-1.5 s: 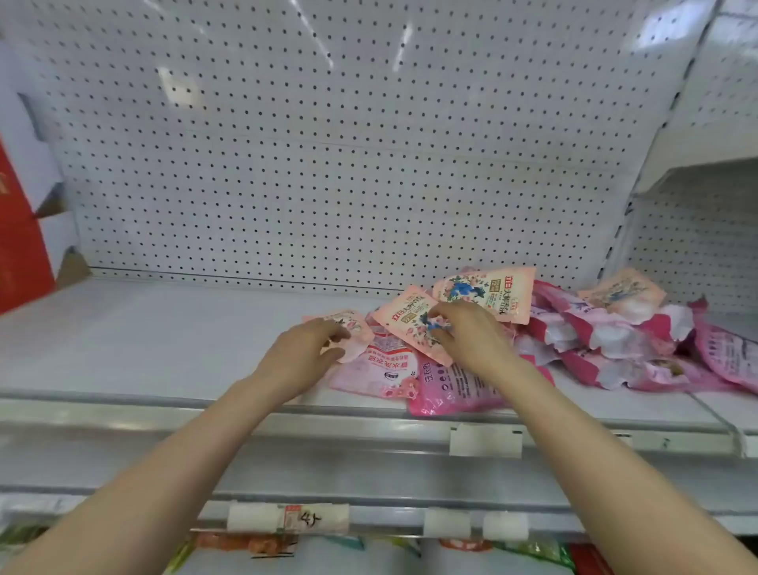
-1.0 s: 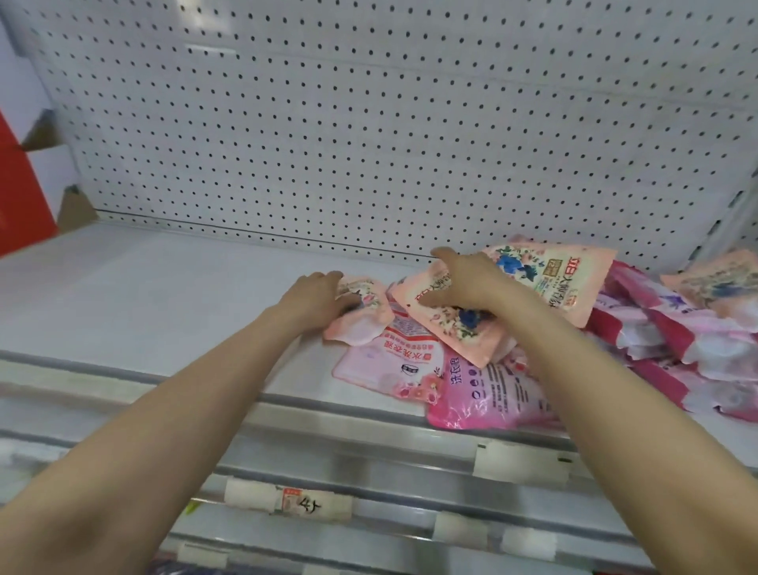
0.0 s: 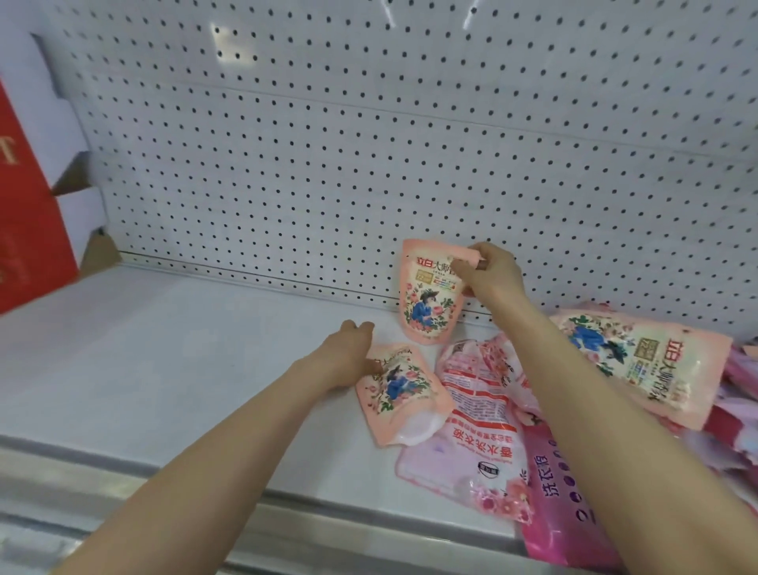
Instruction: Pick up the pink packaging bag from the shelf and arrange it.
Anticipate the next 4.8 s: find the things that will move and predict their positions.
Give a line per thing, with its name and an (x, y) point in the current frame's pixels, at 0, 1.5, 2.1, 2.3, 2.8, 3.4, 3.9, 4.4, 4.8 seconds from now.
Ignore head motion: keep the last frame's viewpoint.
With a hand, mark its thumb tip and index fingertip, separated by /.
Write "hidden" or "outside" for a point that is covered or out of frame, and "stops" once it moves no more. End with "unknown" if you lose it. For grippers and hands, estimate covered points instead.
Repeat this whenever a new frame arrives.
small peach detergent pouch: (402, 394) (402, 274) (402, 274) (402, 274) (402, 274) hidden hidden hidden hidden
small peach detergent pouch: (634, 359) (615, 356) (599, 276) (545, 276) (412, 282) (388, 297) (426, 280) stops
light pink detergent pouch: (512, 373) (571, 408) (481, 346) (416, 344) (315, 278) (311, 301) (314, 300) (300, 327) (292, 307)
light pink detergent pouch: (474, 433) (474, 433) (474, 433) (474, 433) (474, 433) (474, 433) (381, 387) (426, 334) (398, 350)
left hand: (383, 363)/(368, 328) (520, 352)/(487, 356) (433, 294)/(435, 295) (368, 291)/(370, 290) (310, 213)/(314, 214) (297, 241)/(303, 229) (282, 257)/(287, 240) (346, 272)/(350, 229) (377, 270)/(381, 256)
right hand: (455, 263)/(458, 260) (659, 368)/(675, 361) (653, 253)/(655, 248) (576, 245)/(576, 241) (424, 237)/(425, 233) (425, 276)/(421, 247) (336, 439)/(345, 409) (447, 287)/(430, 290) (421, 292)/(422, 285)

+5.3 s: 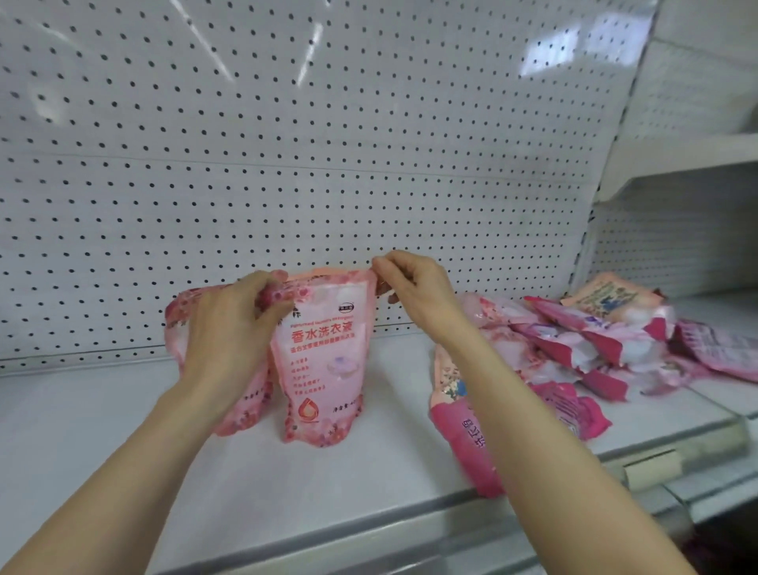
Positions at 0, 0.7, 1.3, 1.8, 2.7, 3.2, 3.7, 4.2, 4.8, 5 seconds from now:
small peach detergent pouch: (450, 382) (450, 382) (450, 382) (450, 382) (450, 382) (450, 382) (450, 382) (450, 382) (460, 398) (463, 404)
light pink detergent pouch: (322, 356) (311, 359) (311, 359) (311, 359) (311, 359) (309, 365) (307, 374) (339, 369) stops
light pink detergent pouch: (497, 312) (520, 308) (510, 304) (483, 335) (453, 374) (456, 347) (444, 347) (533, 326) stops
hot pink detergent pouch: (586, 326) (609, 320) (657, 312) (559, 256) (413, 304) stops
hot pink detergent pouch: (515, 429) (515, 429) (515, 429) (515, 429) (515, 429) (515, 429) (515, 429) (516, 434) (482, 425) (461, 404)
left hand: (290, 302)/(283, 289) (512, 314)/(510, 294) (485, 278)/(478, 282) (462, 315)/(445, 304) (383, 340)/(368, 326) (269, 300)/(269, 302) (270, 310)/(286, 277) (497, 420)/(460, 398) (439, 411)/(449, 387) (426, 362)/(436, 326)
right hand: (377, 264)/(373, 281) (599, 327)/(603, 326) (628, 296)/(623, 300) (529, 237)/(532, 237) (413, 306)/(412, 305) (419, 271)/(414, 276) (411, 271)/(401, 266) (522, 348)/(517, 344) (479, 371)/(455, 360) (462, 417)/(427, 404)

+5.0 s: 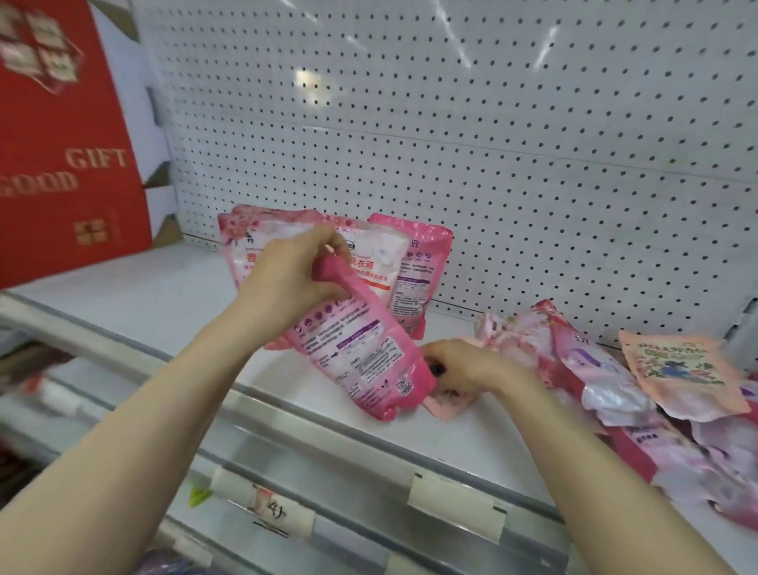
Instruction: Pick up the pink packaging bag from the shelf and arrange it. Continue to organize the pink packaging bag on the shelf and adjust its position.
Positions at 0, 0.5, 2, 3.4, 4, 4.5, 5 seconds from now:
small peach detergent pouch: (452, 391) (452, 391) (472, 322) (410, 322) stops
small peach detergent pouch: (681, 372) (681, 372) (681, 372) (669, 372) (663, 353) (607, 257) (460, 285)
hot pink detergent pouch: (355, 341) (324, 305) stops
hot pink detergent pouch: (596, 370) (596, 370) (596, 370) (596, 370) (589, 374) (529, 361) (443, 349)
left hand: (345, 298)/(347, 265) (355, 266)/(366, 255) (431, 311)/(421, 287) (553, 321)/(556, 305) (579, 346)/(566, 310) (514, 316)/(540, 298) (425, 303)/(448, 283)
right hand: (421, 390)/(399, 364) (420, 391)/(403, 362) (528, 309)/(534, 282) (684, 344)/(706, 338) (682, 306)/(675, 311) (637, 224)/(631, 226) (474, 280)/(471, 274)

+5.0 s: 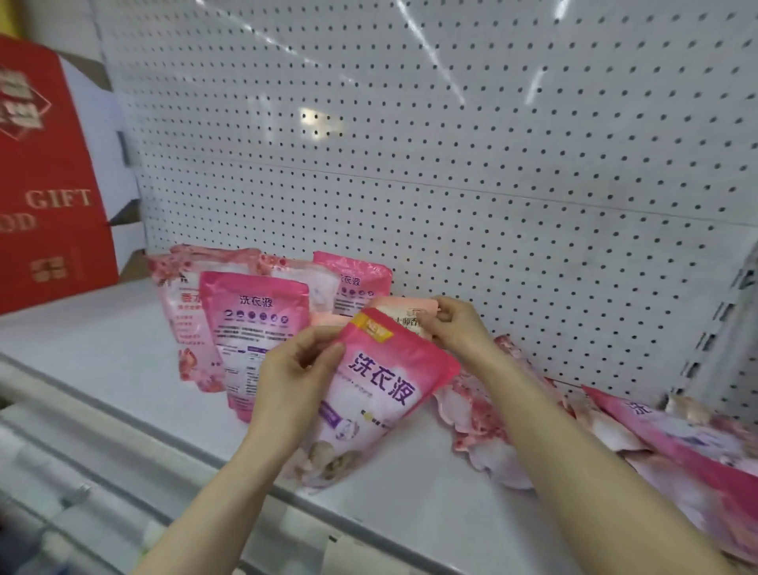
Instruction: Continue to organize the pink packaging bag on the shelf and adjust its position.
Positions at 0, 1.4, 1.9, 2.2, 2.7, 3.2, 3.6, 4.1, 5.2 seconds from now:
small peach detergent pouch: (406, 322) (424, 343) (424, 343) (424, 343) (424, 343) hidden hidden hidden hidden
light pink detergent pouch: (468, 409) (497, 442) (503, 487) (499, 495) (517, 456) (451, 399) (451, 390) (456, 421) (628, 430)
hot pink detergent pouch: (361, 397) (328, 370) stops
hot pink detergent pouch: hidden (515, 385) (515, 385) (486, 379) (522, 375) (479, 316) (453, 302) (466, 309) (466, 309)
hot pink detergent pouch: (615, 493) (615, 493) (615, 493) (615, 493) (615, 493) (615, 493) (615, 493) (615, 493) (591, 537)
hot pink detergent pouch: (675, 439) (675, 439) (675, 439) (675, 439) (675, 439) (675, 439) (675, 439) (675, 439) (693, 445)
left hand: (342, 348)/(356, 329) (470, 379)/(480, 357) (486, 430)/(450, 426) (456, 431)/(453, 429) (476, 385)/(470, 381) (435, 344)/(433, 334) (445, 332)/(442, 309) (428, 343)/(464, 314) (585, 461)/(545, 427)
right hand: (418, 318)/(415, 312) (511, 476)/(521, 469) (578, 382)/(562, 372) (516, 387)/(534, 395) (541, 371)/(542, 371) (468, 280)/(457, 264) (443, 293)/(447, 291) (595, 397)/(591, 394) (602, 425)/(630, 410)

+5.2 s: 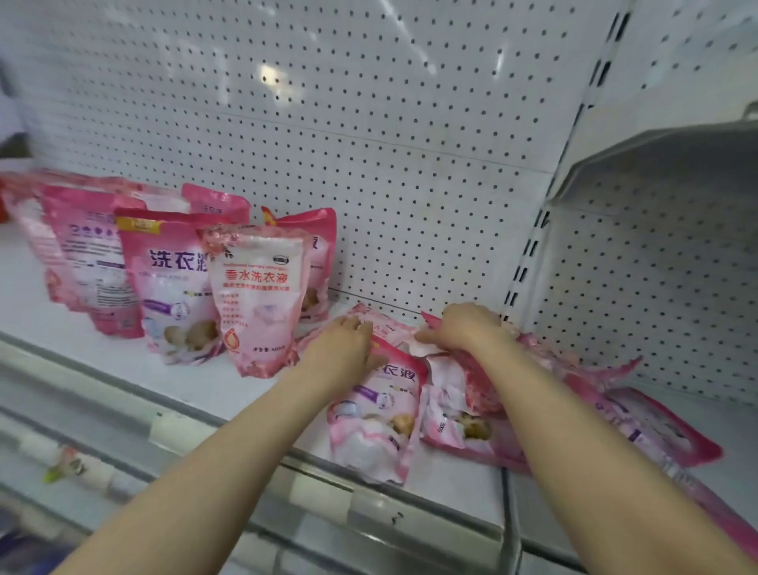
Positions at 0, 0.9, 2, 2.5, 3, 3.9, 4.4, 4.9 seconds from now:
small peach detergent pouch: hidden (381, 334) (364, 315) (395, 338) (490, 312) (470, 291) (444, 286) (399, 317)
light pink detergent pouch: (377, 326) (377, 326) (377, 326) (381, 328) (385, 329) (389, 305) (387, 319) (360, 301)
hot pink detergent pouch: (377, 409) (305, 323) (287, 323) (272, 316) stops
hot pink detergent pouch: (474, 344) (439, 273) (445, 277) stops
left hand: (386, 356)/(368, 334) (287, 276)/(287, 260) (251, 287)/(239, 242) (375, 345)/(381, 339) (395, 315)/(400, 292) (371, 267)/(380, 236) (387, 255)/(385, 245) (336, 238)/(358, 238)
right hand: (416, 334)/(449, 326) (458, 220)/(453, 215) (389, 326)/(386, 326) (449, 350)/(442, 338) (518, 278)/(517, 269) (488, 265)/(487, 263) (461, 258)/(460, 255) (421, 284)/(421, 281)

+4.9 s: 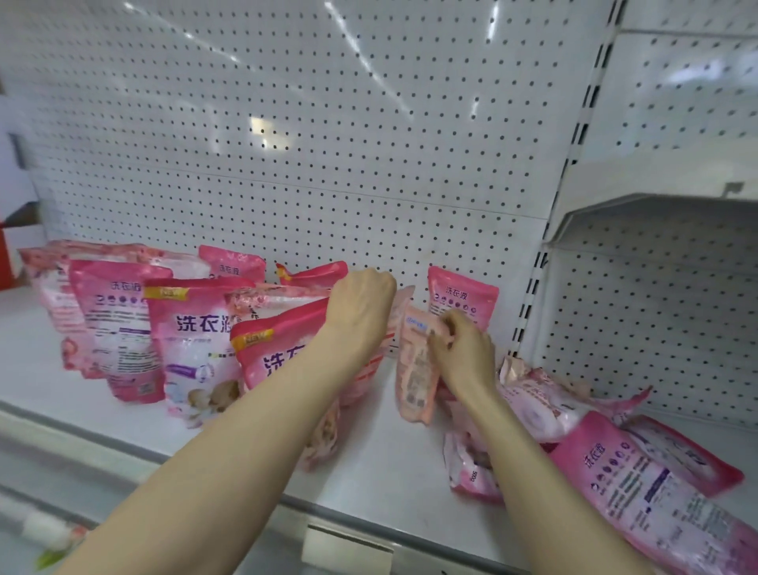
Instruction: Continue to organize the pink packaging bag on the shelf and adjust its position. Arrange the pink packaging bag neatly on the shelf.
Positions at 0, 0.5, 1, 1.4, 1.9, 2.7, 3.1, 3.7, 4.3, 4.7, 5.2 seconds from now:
light pink detergent pouch: (377, 350) (382, 388) (387, 430) (387, 430) (387, 430) (387, 430) (387, 430) (387, 430) (387, 430) (391, 425) (411, 380)
hot pink detergent pouch: (657, 504) (657, 504) (653, 513) outside outside outside stops
hot pink detergent pouch: (681, 453) (681, 453) (681, 453) (681, 453) (706, 486) (688, 500) (752, 465) outside stops
hot pink detergent pouch: (476, 468) (476, 468) (476, 468) (476, 468) (476, 468) (476, 468) (532, 475) (584, 463) (673, 458) (691, 461) (691, 461)
left hand: (357, 294)/(377, 292) (401, 320)/(415, 301) (530, 447)/(532, 425) (565, 454)/(547, 432) (682, 518)/(687, 483) outside/(638, 524) (557, 503)/(564, 491) (581, 437)/(595, 447) (491, 477)/(481, 423) (416, 497)/(412, 499) (385, 340)/(385, 309)
right hand: (437, 331)/(436, 327) (482, 374)/(483, 350) (598, 478)/(624, 440) outside outside (696, 425)/(711, 416) outside (661, 498)/(640, 447) (702, 405)/(713, 406) (513, 447)/(494, 426) (444, 347)/(443, 352)

